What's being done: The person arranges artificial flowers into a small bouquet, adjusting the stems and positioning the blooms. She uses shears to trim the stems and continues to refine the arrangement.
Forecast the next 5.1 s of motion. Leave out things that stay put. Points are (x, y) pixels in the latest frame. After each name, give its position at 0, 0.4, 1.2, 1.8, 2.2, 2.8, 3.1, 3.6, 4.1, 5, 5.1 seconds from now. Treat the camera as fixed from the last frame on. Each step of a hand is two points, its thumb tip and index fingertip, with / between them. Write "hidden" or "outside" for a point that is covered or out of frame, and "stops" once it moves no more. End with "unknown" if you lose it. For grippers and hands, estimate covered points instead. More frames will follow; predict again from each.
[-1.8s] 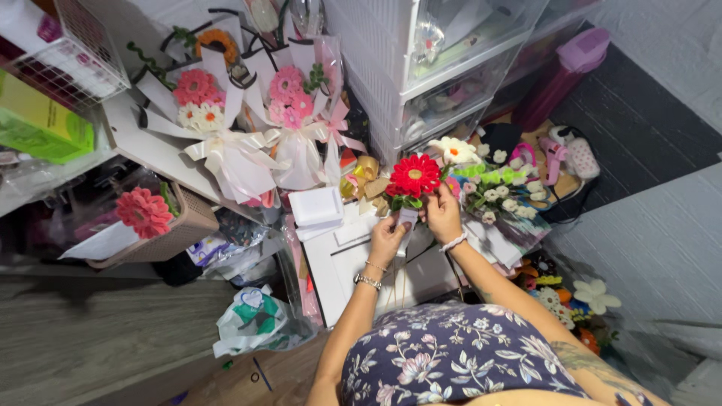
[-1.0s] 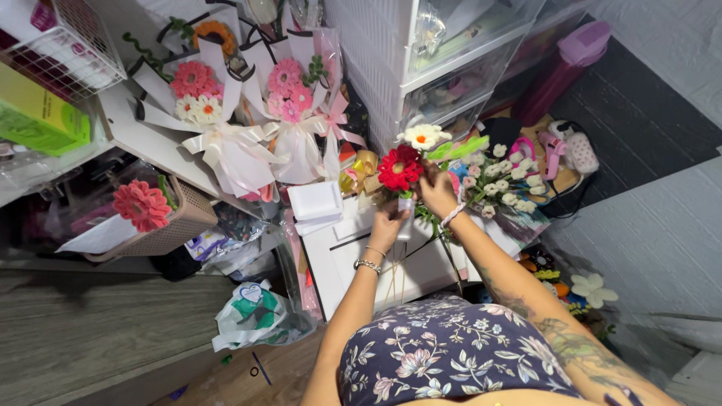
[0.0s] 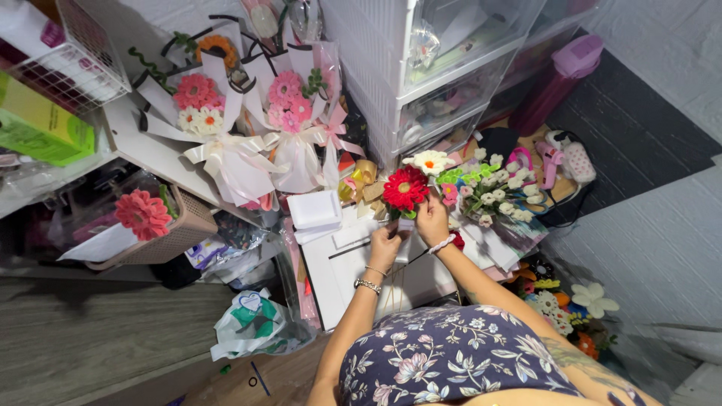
red artificial gerbera: (406, 188) (405, 178) (424, 173) (415, 171) (413, 168) (420, 175) (417, 179) (426, 170) (428, 171) (423, 172) (422, 176)
white daisies with green sprig: (430, 164) (433, 153) (450, 152) (442, 150) (444, 149) (445, 159) (444, 162) (449, 157) (454, 156) (448, 155) (447, 159)
left hand: (406, 233)/(407, 223) (403, 228)/(404, 222) (420, 221)/(425, 226) (412, 222)/(416, 225) (411, 221)/(414, 225) (414, 226)/(417, 227) (411, 228)/(413, 229) (408, 217)/(410, 218) (409, 224)/(412, 222) stops
right hand: (418, 197)/(415, 191) (426, 183)/(421, 183) (452, 163)/(445, 171) (441, 165)/(435, 174) (442, 164)/(435, 169) (446, 171)/(438, 177) (444, 176)/(434, 181) (437, 176)/(434, 178) (441, 179)/(435, 180) (439, 176)/(437, 179) (438, 180)/(436, 185)

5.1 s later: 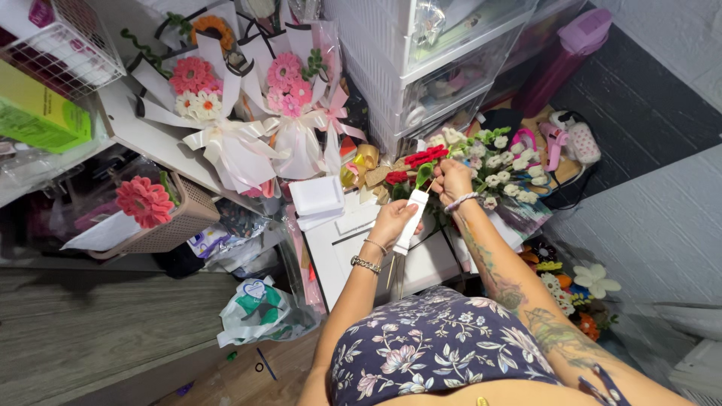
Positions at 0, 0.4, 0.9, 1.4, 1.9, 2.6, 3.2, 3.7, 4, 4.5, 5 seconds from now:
red artificial gerbera: (425, 157) (419, 171) (416, 178) (421, 178) (423, 180) (428, 185) (429, 175) (422, 162) (420, 159) (410, 152) (423, 151)
white daisies with green sprig: (451, 139) (502, 128) (493, 109) (482, 111) (487, 112) (486, 127) (489, 134) (475, 108) (475, 104) (443, 104) (455, 103)
white foam block: (411, 221) (396, 234) (393, 235) (393, 236) (393, 238) (400, 243) (396, 230) (398, 222) stops
left hand: (416, 205)/(420, 208) (400, 227)/(405, 226) (397, 226)/(402, 224) (399, 227)/(405, 227) (400, 228)/(407, 228) (406, 231)/(411, 230) (402, 219)/(404, 215) (403, 213)/(405, 208) (402, 211)/(406, 205) stops
right hand: (441, 161)/(440, 166) (498, 140)/(491, 147) (480, 131)/(469, 140) (471, 134)/(461, 144) (476, 134)/(465, 145) (472, 150)/(461, 160) (453, 174)/(455, 179) (442, 180)/(443, 175) (423, 183)/(422, 185) (412, 186)/(415, 192) (424, 173)/(423, 175)

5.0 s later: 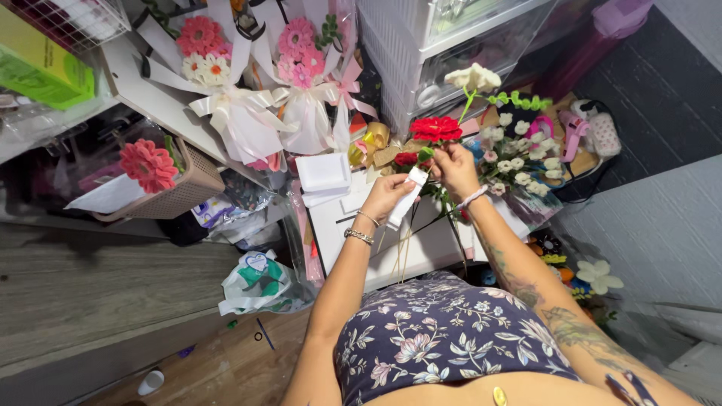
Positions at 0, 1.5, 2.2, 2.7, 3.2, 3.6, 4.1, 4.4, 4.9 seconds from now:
red artificial gerbera: (435, 130) (436, 133) (420, 149) (437, 130) (435, 130) (425, 132) (434, 145) (429, 144) (428, 142)
white daisies with green sprig: (474, 80) (469, 104) (445, 127) (462, 110) (463, 111) (452, 111) (460, 133) (453, 127) (452, 127)
white foam block: (407, 197) (411, 201) (404, 213) (415, 198) (411, 199) (401, 200) (399, 205) (402, 206) (408, 199)
left hand: (413, 186)/(417, 182) (417, 188)/(422, 185) (410, 198)/(414, 196) (410, 198)/(414, 198) (409, 202)/(410, 198) (398, 202)/(401, 193) (395, 205)/(397, 197) (397, 205)/(400, 204) (406, 197)/(406, 202)
right hand: (435, 152)/(434, 155) (454, 138)/(447, 145) (436, 160)/(431, 168) (448, 143)/(442, 142) (450, 141)/(451, 142) (434, 149)/(437, 151) (437, 163)/(437, 165) (438, 163)/(433, 165) (438, 158)/(434, 155)

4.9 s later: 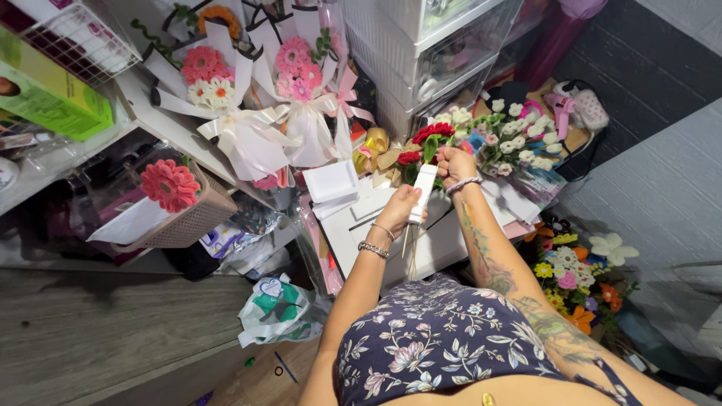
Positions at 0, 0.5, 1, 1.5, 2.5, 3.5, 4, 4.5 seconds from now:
red artificial gerbera: (433, 134) (415, 146) (417, 172) (400, 167) (397, 155) (415, 156) (413, 156) (401, 159)
white daisies with green sprig: (453, 118) (497, 90) (450, 156) (457, 150) (435, 160) (444, 135) (441, 136) (455, 91)
white foam block: (422, 193) (403, 207) (404, 200) hidden hidden hidden hidden hidden
left hand: (419, 190)/(420, 196) (405, 211)/(404, 198) (406, 203)/(404, 177) (413, 190)/(406, 188) (411, 183)/(401, 174) (417, 181)/(411, 172) (416, 182)/(410, 170) (410, 188)/(405, 176)
right hand: (444, 150)/(440, 148) (480, 134)/(473, 138) (438, 183)/(437, 172) (439, 173)/(435, 170) (421, 178)/(417, 169) (438, 168)/(435, 157) (435, 167)/(432, 157) (444, 130)/(437, 125)

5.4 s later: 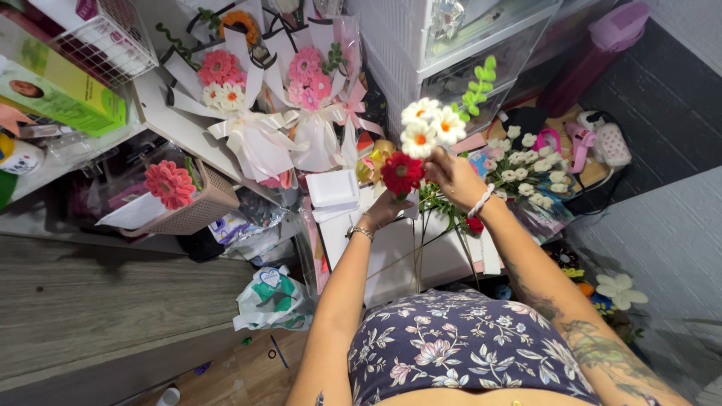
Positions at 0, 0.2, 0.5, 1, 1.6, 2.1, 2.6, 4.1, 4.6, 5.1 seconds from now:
red artificial gerbera: (402, 173) (406, 170) (408, 171) (409, 167) (407, 169) (419, 178) (420, 179) (430, 167) (444, 154) (451, 152)
white daisies with green sprig: (433, 125) (481, 112) (470, 120) (474, 126) (474, 115) (447, 121) (463, 134) (470, 130) (472, 127) (486, 133)
left hand: (412, 205)/(411, 191) (412, 204)/(410, 192) (414, 204)/(410, 194) (415, 201)/(411, 193) (414, 203)/(406, 200) (416, 203)/(414, 199) (416, 199)/(418, 196) (424, 199)/(427, 188) (428, 202)/(430, 196) (430, 198)/(435, 190)
right hand: (430, 169)/(432, 167) (450, 150)/(444, 154) (447, 157)/(442, 161) (435, 169)/(434, 170) (435, 172)/(430, 170) (440, 184)/(432, 168) (447, 186)/(439, 172) (453, 177)/(450, 168) (455, 166)/(454, 157) (459, 167)/(463, 170)

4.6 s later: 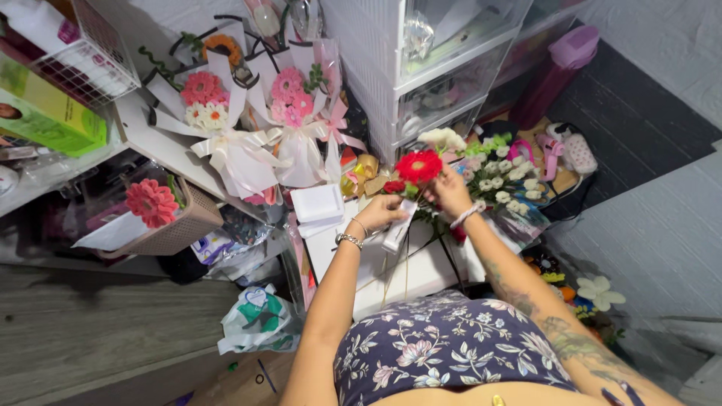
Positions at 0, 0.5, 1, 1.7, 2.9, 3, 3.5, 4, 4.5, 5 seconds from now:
red artificial gerbera: (419, 167) (425, 165) (431, 164) (417, 160) (430, 151) (429, 148) (452, 141) (456, 142) (448, 151) (396, 196)
white daisies with green sprig: (443, 141) (456, 146) (451, 151) (435, 142) (453, 142) (451, 138) (468, 133) (473, 131) (467, 133) (413, 167)
white foam block: (399, 224) (398, 225) (409, 226) (419, 212) (419, 214) (421, 214) (435, 203) (439, 205) (435, 213) hidden
left hand: (406, 214)/(408, 208) (407, 209)/(412, 202) (417, 211)/(420, 201) (413, 185)/(414, 166) (415, 194)/(424, 189) (426, 206)/(429, 201) (442, 200)/(441, 199) (446, 203)/(445, 203) (441, 212)/(439, 210) (395, 188)/(395, 175)
right hand: (430, 178)/(428, 170) (434, 179)/(437, 181) (440, 177)/(439, 170) (432, 177)/(427, 159) (447, 163)/(446, 163) (443, 168)/(443, 170) (452, 168)/(449, 166) (456, 167)/(455, 168) (452, 167)/(454, 163) (409, 194)/(409, 172)

